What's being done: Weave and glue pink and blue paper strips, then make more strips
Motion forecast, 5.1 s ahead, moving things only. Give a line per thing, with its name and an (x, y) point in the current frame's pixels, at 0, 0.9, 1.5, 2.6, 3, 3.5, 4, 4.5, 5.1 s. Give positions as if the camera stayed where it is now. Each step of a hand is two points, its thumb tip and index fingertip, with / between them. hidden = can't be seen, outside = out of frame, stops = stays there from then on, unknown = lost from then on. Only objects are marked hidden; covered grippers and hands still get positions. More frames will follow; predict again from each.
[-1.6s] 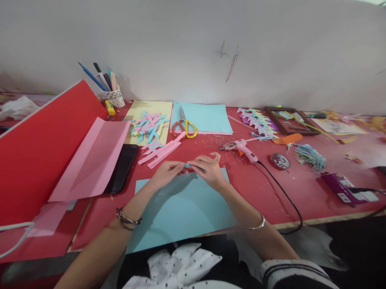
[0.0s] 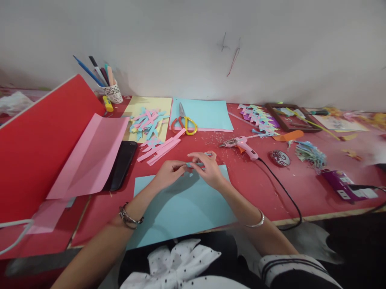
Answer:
long light blue paper strip: (189, 165) (188, 163) (187, 161) (185, 158) (185, 159) (189, 165) (189, 166) (186, 159) (186, 155)
left hand: (187, 167)/(192, 174) (185, 163)/(186, 171) (181, 159)/(181, 168) (173, 153)/(173, 155) (174, 155)/(173, 159) (186, 163)/(185, 168) (187, 163)/(187, 168) (173, 155)/(174, 160) (163, 149)/(163, 154)
right hand: (191, 162)/(186, 158) (190, 162)/(188, 163) (191, 159)/(194, 167) (195, 157)/(196, 165) (196, 158)/(196, 166) (188, 166)/(189, 168) (188, 165)/(190, 173) (196, 159)/(198, 166) (208, 149)/(205, 154)

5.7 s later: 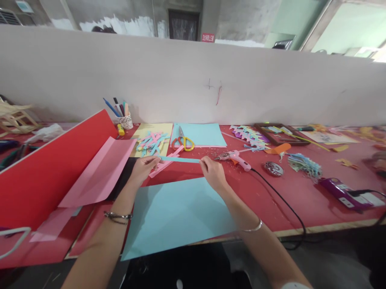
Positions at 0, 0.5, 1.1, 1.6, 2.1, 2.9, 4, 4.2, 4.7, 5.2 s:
long light blue paper strip: (180, 160) (178, 158) (162, 159) stops
light blue paper sheet: (180, 214) (180, 214) (181, 208) (185, 168) (190, 187) (188, 193) stops
left hand: (160, 158)/(160, 165) (158, 156)/(158, 163) (146, 160)/(142, 153) (203, 200)/(201, 177) (174, 216)/(188, 212) (175, 209)/(168, 219) (166, 208)/(155, 220) (161, 210)/(150, 222) (166, 217)/(164, 223) (162, 211)/(151, 226)
right hand: (200, 161)/(202, 168) (197, 164)/(195, 165) (192, 182)/(192, 184) (210, 174)/(215, 167) (202, 218)/(201, 212) (193, 205)/(198, 213) (193, 202)/(201, 210) (193, 202)/(201, 210) (184, 211)/(188, 216) (176, 206)/(183, 214)

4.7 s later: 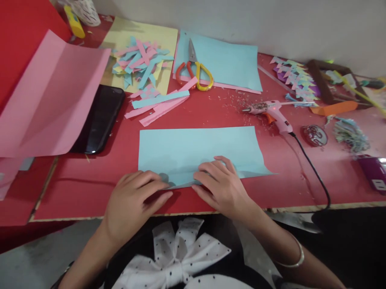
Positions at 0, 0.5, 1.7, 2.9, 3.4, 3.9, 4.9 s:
left hand: (170, 189)/(166, 190) (163, 178)/(149, 192) (174, 208)/(180, 187) (213, 176)/(207, 172) (210, 170)/(206, 177) (203, 170)/(196, 177) (183, 179)/(168, 182)
right hand: (195, 182)/(198, 184) (183, 173)/(191, 180) (186, 170)/(189, 176) (232, 168)/(232, 173) (242, 167)/(244, 174) (243, 164)/(244, 174) (213, 177)/(217, 179)

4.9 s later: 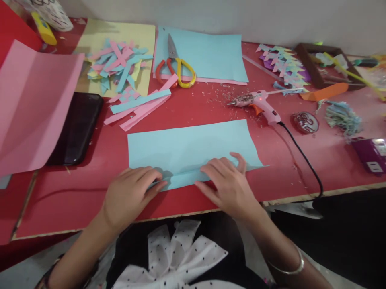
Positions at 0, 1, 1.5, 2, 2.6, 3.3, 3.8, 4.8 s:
left hand: (165, 181)/(155, 185) (152, 178)/(142, 185) (139, 192)/(163, 183) (153, 222)/(165, 190) (125, 224)/(133, 195) (198, 179)/(188, 172) (197, 175)/(190, 171) (166, 183)/(184, 178)
right hand: (199, 176)/(204, 177) (186, 168)/(189, 176) (184, 168)/(187, 175) (183, 168)/(187, 174) (203, 173)/(207, 172) (208, 169)/(213, 171) (215, 163)/(218, 168) (199, 175)/(211, 169)

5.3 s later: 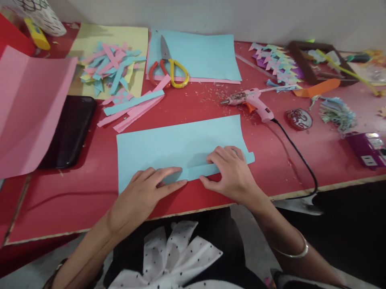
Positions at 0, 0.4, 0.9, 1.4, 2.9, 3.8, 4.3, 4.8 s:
light blue paper sheet: (181, 152) (180, 152) (180, 153) (180, 153) (167, 171) (173, 165) (194, 162) (185, 157)
left hand: (158, 184)/(185, 183) (156, 185)/(185, 183) (154, 186)/(184, 183) (153, 184)/(184, 181) (144, 179)/(142, 179) (184, 163)/(177, 172) (90, 166)/(100, 181) (156, 178)/(166, 179)
right hand: (202, 173)/(208, 168) (223, 166)/(228, 165) (244, 158)/(247, 163) (252, 159)/(248, 155) (244, 160)/(239, 169) (197, 164)/(203, 169) (247, 159)/(244, 167) (214, 171)/(211, 179)

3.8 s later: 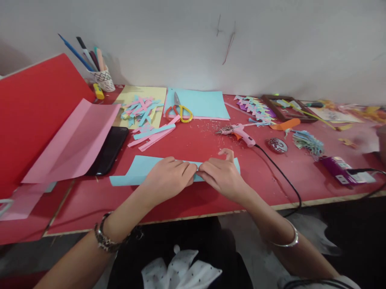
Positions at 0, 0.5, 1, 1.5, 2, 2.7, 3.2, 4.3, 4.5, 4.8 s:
light blue paper sheet: (184, 170) (197, 170) (191, 167) (193, 178) (172, 178) (177, 184) (174, 171) (199, 167) (193, 161) (187, 159)
left hand: (191, 168)/(185, 177) (131, 168)/(131, 182) (171, 180)/(177, 184) (179, 185)/(174, 200) (151, 177)/(138, 192) (169, 180)/(162, 187) (163, 176)/(158, 189) (117, 157)/(116, 168) (161, 177)/(163, 168) (174, 184)/(177, 171)
right hand: (200, 167)/(204, 175) (232, 165)/(232, 174) (212, 177)/(210, 185) (204, 184)/(204, 194) (251, 162)/(247, 170) (223, 173)/(220, 182) (211, 176)/(209, 171) (223, 166)/(222, 175) (213, 172)/(209, 177) (198, 184)/(197, 170)

